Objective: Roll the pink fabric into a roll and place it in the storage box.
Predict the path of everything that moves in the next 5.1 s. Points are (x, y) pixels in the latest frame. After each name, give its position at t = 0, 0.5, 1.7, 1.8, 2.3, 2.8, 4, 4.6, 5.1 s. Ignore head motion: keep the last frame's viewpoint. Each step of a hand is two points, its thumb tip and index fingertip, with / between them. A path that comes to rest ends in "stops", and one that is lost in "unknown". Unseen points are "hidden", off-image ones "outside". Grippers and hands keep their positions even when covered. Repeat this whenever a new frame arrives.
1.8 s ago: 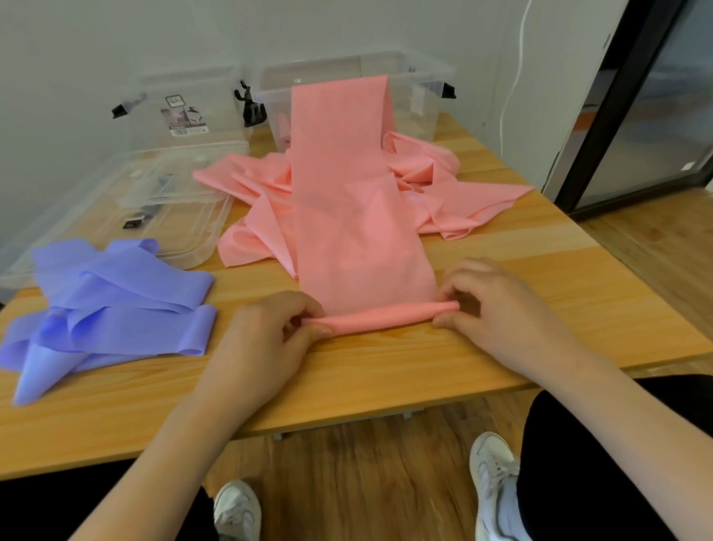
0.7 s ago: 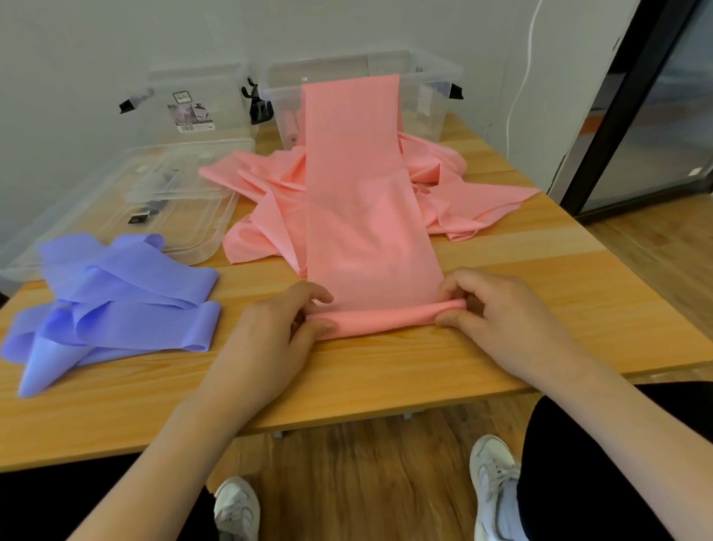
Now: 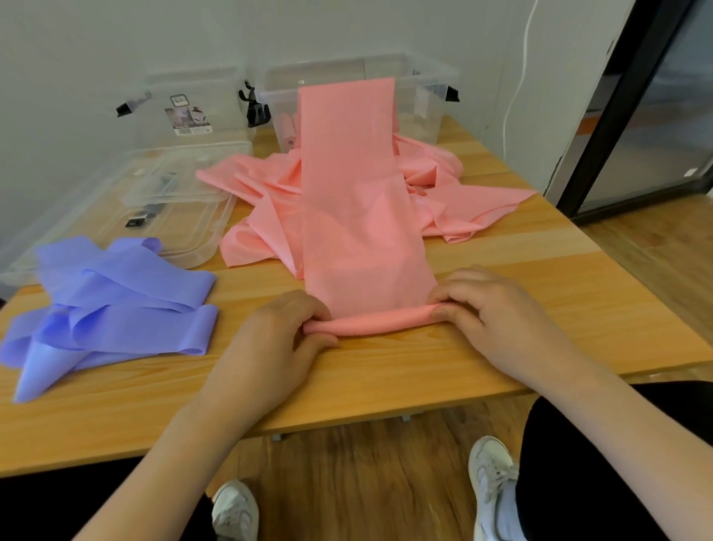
left hand: (340, 340)/(329, 326) (352, 350)/(341, 326) (340, 325)/(334, 315) (346, 340)/(333, 323) (334, 321)/(333, 311) (337, 324)/(332, 319) (346, 343)/(339, 329) (331, 336)/(353, 319) (340, 332)/(340, 324)
right hand: (426, 310)/(421, 308) (429, 318)/(432, 313) (440, 304)/(438, 300) (441, 300)/(433, 300) (432, 310)/(420, 302) (423, 320)/(417, 307) (429, 308)/(428, 299) (431, 314)/(419, 299) (422, 318)/(415, 304)

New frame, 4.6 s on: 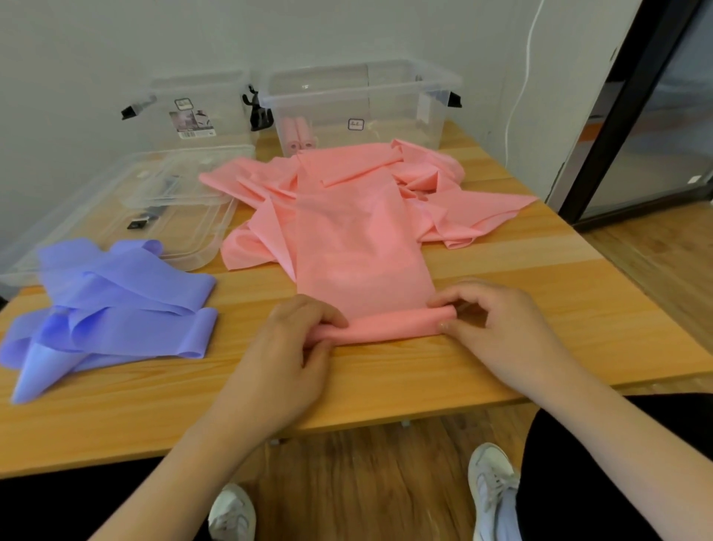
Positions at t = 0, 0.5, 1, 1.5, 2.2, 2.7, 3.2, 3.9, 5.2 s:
pink fabric strip: (365, 286) (363, 289) (364, 292) (365, 294) (367, 296) (372, 301) stops
left hand: (329, 342)/(352, 324) (339, 338)/(338, 329) (335, 333)/(340, 321) (347, 363)/(354, 321) (335, 352)/(336, 325) (343, 359)/(340, 343) (337, 356)/(336, 339) (331, 341)/(354, 325) (338, 340)/(347, 324)
right hand: (431, 320)/(418, 305) (421, 325)/(415, 310) (422, 338)/(428, 318) (411, 326)/(401, 280) (428, 327)/(430, 321) (422, 332)/(416, 328) (418, 353)/(414, 324) (421, 352)/(408, 323) (418, 357)/(415, 324)

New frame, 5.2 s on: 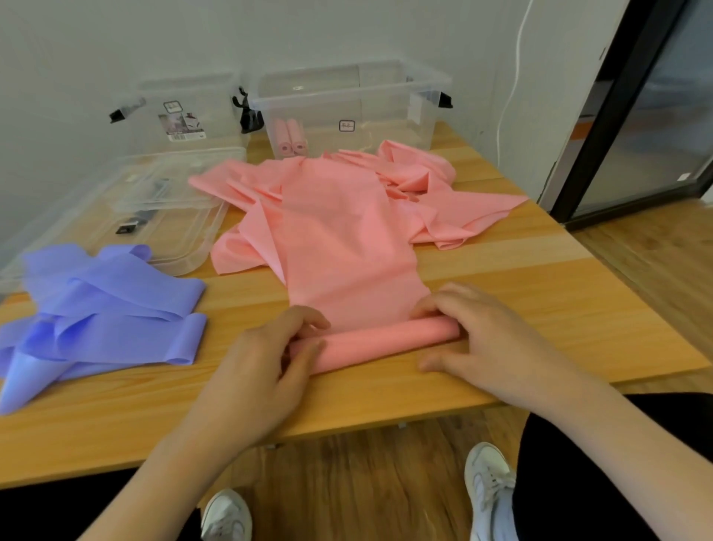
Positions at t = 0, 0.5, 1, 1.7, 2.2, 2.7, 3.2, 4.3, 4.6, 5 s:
pink fabric strip: (359, 308) (365, 312) (364, 319) (364, 319) (368, 327) (370, 332) (367, 336) (372, 341) (371, 340) (371, 330)
left hand: (327, 344)/(336, 328) (342, 364)/(343, 345) (346, 371)/(347, 337) (345, 363)/(339, 332) (340, 356)/(341, 339) (347, 371)/(343, 337) (330, 347)/(333, 320) (352, 377)/(335, 339) (348, 362)/(330, 332) (329, 330)/(322, 305)
right hand: (409, 359)/(405, 326) (404, 344)/(405, 338) (402, 366)/(396, 339) (416, 344)/(417, 326) (410, 354)/(406, 333) (414, 348)/(417, 334) (411, 367)/(409, 335) (409, 362)/(418, 326) (406, 354)/(407, 319) (417, 311)/(407, 303)

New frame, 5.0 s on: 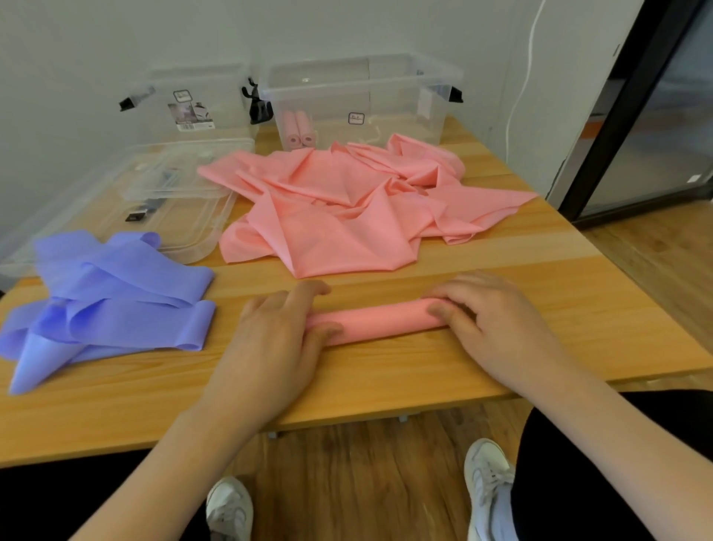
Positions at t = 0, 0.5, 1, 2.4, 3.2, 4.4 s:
pink fabric strip: (379, 321) (380, 304) (348, 255) (324, 101) (313, 115) (315, 121)
pink fabric strip: (348, 228) (348, 228) (348, 228) (348, 228) (348, 228) (330, 187)
left hand: (337, 319)/(330, 295) (336, 300)/(330, 317) (339, 224)/(351, 211) (308, 68)/(280, 59) (299, 49)/(280, 63) (323, 179)/(323, 184)
right hand: (425, 304)/(415, 296) (415, 302)/(412, 286) (380, 314)/(397, 247) (325, 108)/(330, 117) (311, 130)/(316, 112) (321, 168)/(339, 170)

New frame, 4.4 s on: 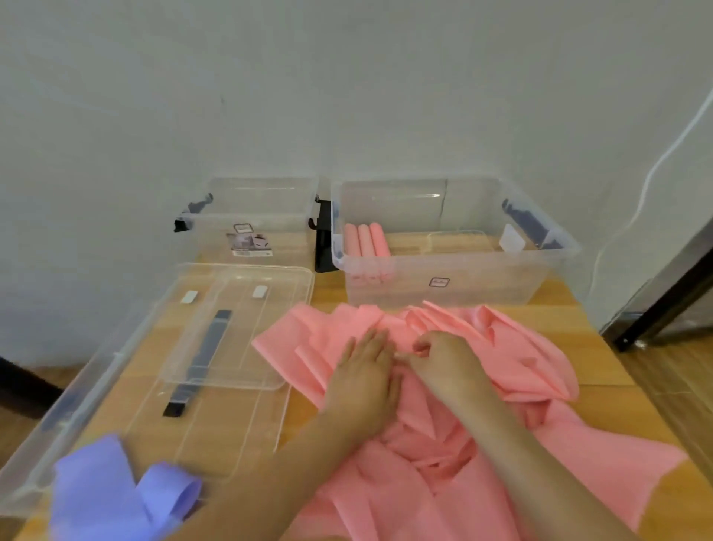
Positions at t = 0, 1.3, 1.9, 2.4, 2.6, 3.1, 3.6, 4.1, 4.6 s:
pink fabric strip: (412, 418) outside outside (454, 539) (461, 512) outside outside outside outside
left hand: (399, 380)/(392, 362) (414, 491)/(441, 507) (407, 529)/(416, 525) (430, 395)/(443, 373) (388, 385)/(408, 397) (479, 466)/(480, 410) (437, 538)/(477, 521) (419, 453)/(450, 462) (397, 475)/(432, 481)
right hand: (394, 354)/(412, 346) outside outside (527, 420)/(465, 413) (551, 328)/(559, 340) outside (508, 476)/(516, 419) (463, 443)/(455, 463) (480, 427)/(451, 475)

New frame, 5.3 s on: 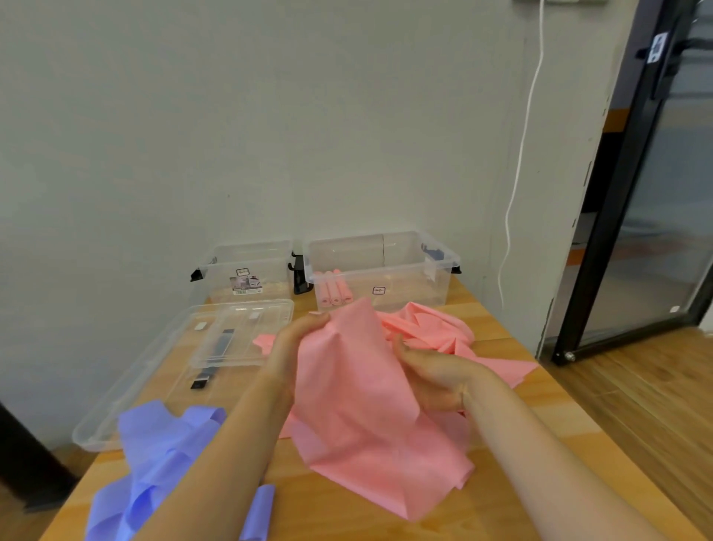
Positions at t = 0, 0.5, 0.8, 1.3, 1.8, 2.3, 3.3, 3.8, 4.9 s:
pink fabric strip: (368, 407) (376, 383) (399, 355) (377, 285) (371, 325) (387, 357) (379, 361) (378, 366) (378, 380)
left hand: (336, 312)/(347, 320) (342, 329)/(366, 309) (364, 256)/(369, 260) (338, 142)/(360, 156) (340, 218)/(360, 224) (346, 271)/(359, 269) (336, 266)/(354, 270) (338, 297)/(355, 295) (334, 323)/(360, 311)
right hand: (387, 332)/(359, 361) (402, 270)/(401, 266) (408, 235)/(420, 220) (419, 154)/(418, 139) (395, 220)/(393, 216) (421, 246)/(415, 239) (403, 267)/(389, 279) (382, 281)/(377, 284) (377, 294)/(377, 293)

